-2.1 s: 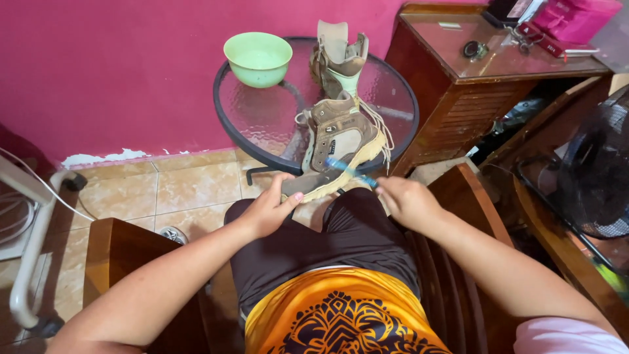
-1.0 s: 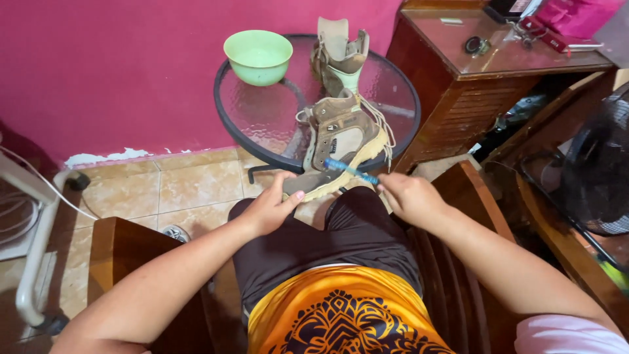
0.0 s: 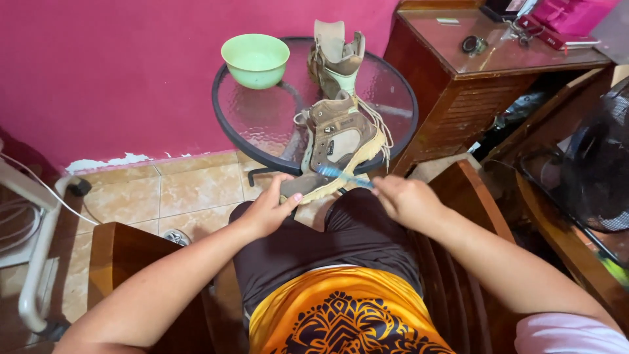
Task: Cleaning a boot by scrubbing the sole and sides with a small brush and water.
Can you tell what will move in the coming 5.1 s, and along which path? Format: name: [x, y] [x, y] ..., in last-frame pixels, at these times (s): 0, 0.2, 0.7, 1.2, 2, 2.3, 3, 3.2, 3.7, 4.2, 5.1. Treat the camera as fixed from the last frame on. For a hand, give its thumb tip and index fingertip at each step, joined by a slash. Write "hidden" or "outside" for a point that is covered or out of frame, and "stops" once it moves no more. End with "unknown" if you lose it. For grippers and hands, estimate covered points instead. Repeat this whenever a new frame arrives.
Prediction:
blue toothbrush: [346, 177] [365, 162] [362, 165] [394, 137] [391, 141] [376, 153] [368, 163] [394, 138] [368, 160] [337, 186] [319, 197]
left hand: [299, 194]/[292, 181] [299, 195]/[293, 181] [299, 194]/[294, 180] [297, 189]/[292, 179] [295, 186]/[291, 179] [296, 187]/[291, 178] [295, 188]/[291, 180] [295, 187]/[290, 179] [293, 184]/[291, 177] [294, 185]/[292, 175] [308, 206]/[299, 180]
right hand: [377, 193]/[373, 184] [394, 173]/[388, 166] [387, 178]/[383, 170] [413, 158]/[410, 151] [408, 161]/[406, 161] [396, 171]/[394, 170] [390, 179]/[392, 184] [411, 160]/[413, 163] [390, 180]/[391, 185] [366, 202]/[362, 195] [367, 211]/[348, 202]

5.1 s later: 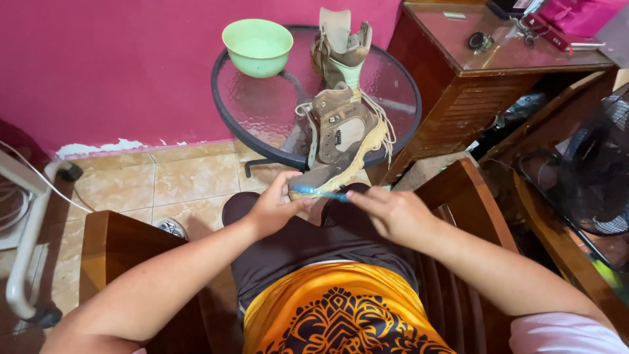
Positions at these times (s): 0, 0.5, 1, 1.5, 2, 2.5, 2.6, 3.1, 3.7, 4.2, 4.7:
blue toothbrush: [322, 193] [340, 172] [338, 189] [347, 177] [362, 160] [380, 143] [382, 138] [372, 145] [348, 163] [378, 135] [382, 132]
right hand: [371, 208]/[352, 199] [381, 199]/[365, 185] [382, 204]/[367, 194] [390, 190]/[370, 183] [399, 176]/[381, 165] [404, 162]/[394, 149] [404, 160]/[395, 150] [403, 174]/[388, 156] [394, 181]/[370, 169] [417, 160]/[397, 145] [413, 163]/[398, 145]

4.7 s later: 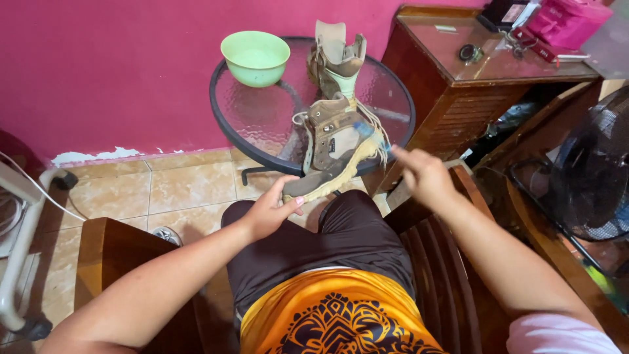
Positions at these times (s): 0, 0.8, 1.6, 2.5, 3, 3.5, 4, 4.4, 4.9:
blue toothbrush: [375, 139] [384, 129] [367, 129] [380, 132] [367, 147] [340, 175] [316, 195] [314, 203] [373, 145]
right hand: [406, 169]/[391, 152] [409, 160]/[398, 144] [388, 158]/[380, 145] [402, 158]/[393, 144] [393, 173]/[382, 160] [380, 197]/[364, 187] [362, 218]/[341, 204] [362, 222]/[339, 210] [394, 169]/[388, 160]

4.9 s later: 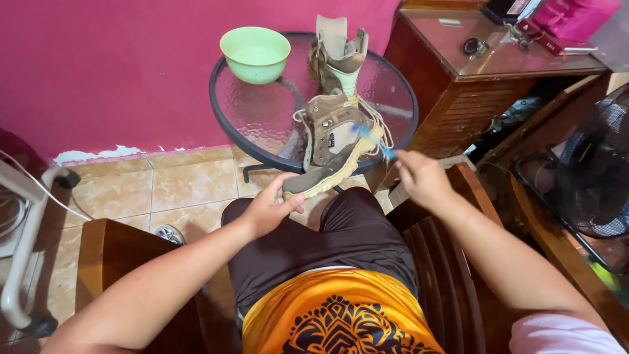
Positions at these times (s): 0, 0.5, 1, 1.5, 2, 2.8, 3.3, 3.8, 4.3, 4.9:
tan hiking boot: [334, 146] [334, 144] [363, 159] [377, 138] [392, 123] [338, 156] [321, 155] [316, 154] [293, 147] [287, 141]
blue toothbrush: [375, 142] [396, 127] [418, 125] [473, 123] [478, 142] [370, 214] [348, 228] [356, 179] [408, 122] [401, 55]
left hand: [304, 196]/[302, 178] [298, 193]/[296, 174] [319, 214]/[319, 187] [294, 182]/[288, 155] [312, 208]/[312, 180] [339, 225]/[304, 172] [329, 197]/[288, 160] [315, 191]/[286, 164] [276, 177]/[263, 163] [274, 173]/[255, 164]
right hand: [397, 166]/[391, 157] [409, 152]/[403, 147] [413, 146]/[405, 136] [428, 150]/[435, 119] [405, 166]/[447, 119] [352, 209]/[367, 176] [339, 212]/[334, 194] [334, 217]/[338, 197] [374, 148]/[372, 150] [389, 87]/[393, 79]

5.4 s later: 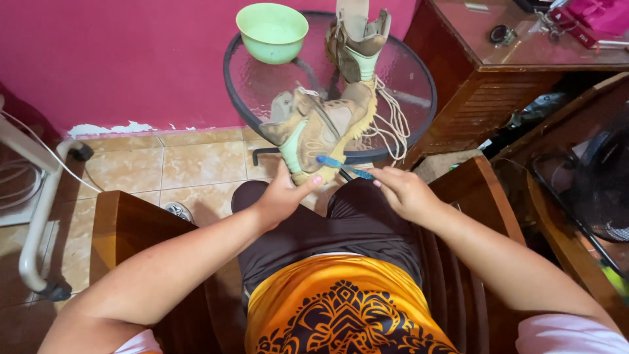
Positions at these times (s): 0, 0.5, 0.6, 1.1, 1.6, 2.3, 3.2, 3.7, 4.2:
tan hiking boot: [319, 133] [327, 134] [324, 130] [335, 133] [325, 130] [328, 134] stops
blue toothbrush: [346, 168] [340, 160] [323, 183] [321, 159] [306, 141] [337, 134] [336, 118] [346, 140] [330, 173]
left hand: [323, 177]/[300, 150] [332, 179]/[307, 148] [336, 178]/[306, 146] [333, 176]/[309, 148] [328, 172]/[307, 148] [328, 174]/[306, 149] [321, 174]/[299, 145] [319, 171]/[301, 148] [321, 176]/[302, 149]
right hand: [377, 181]/[365, 170] [377, 179]/[362, 168] [366, 194]/[350, 189] [370, 176]/[357, 168] [352, 160]/[345, 154] [376, 162]/[363, 151] [371, 147]/[361, 138] [380, 166]/[370, 154] [368, 183]/[358, 174]

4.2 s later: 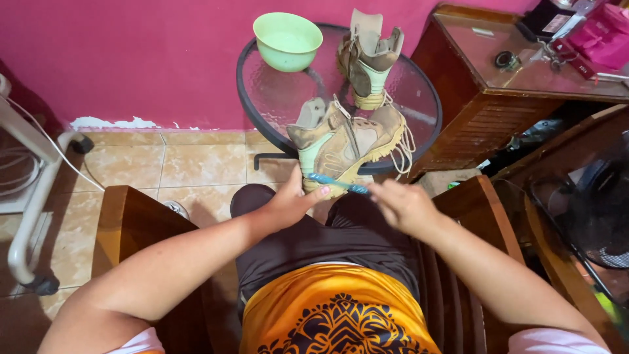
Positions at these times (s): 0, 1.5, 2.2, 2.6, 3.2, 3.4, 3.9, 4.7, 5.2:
blue toothbrush: [339, 183] [376, 151] [364, 167] [384, 152] [407, 134] [378, 155] [413, 132] [403, 145] [416, 129]
left hand: [330, 186]/[312, 157] [324, 183]/[312, 162] [320, 184]/[310, 161] [319, 179]/[309, 160] [319, 173]/[309, 160] [318, 175]/[307, 159] [315, 176]/[305, 160] [313, 182]/[304, 156] [315, 185]/[307, 155]
right hand: [375, 196]/[367, 186] [399, 174]/[394, 165] [391, 183]/[384, 174] [406, 172]/[403, 162] [423, 159]/[417, 150] [403, 176]/[399, 166] [429, 157]/[423, 146] [425, 173]/[419, 163] [440, 158]/[433, 146]

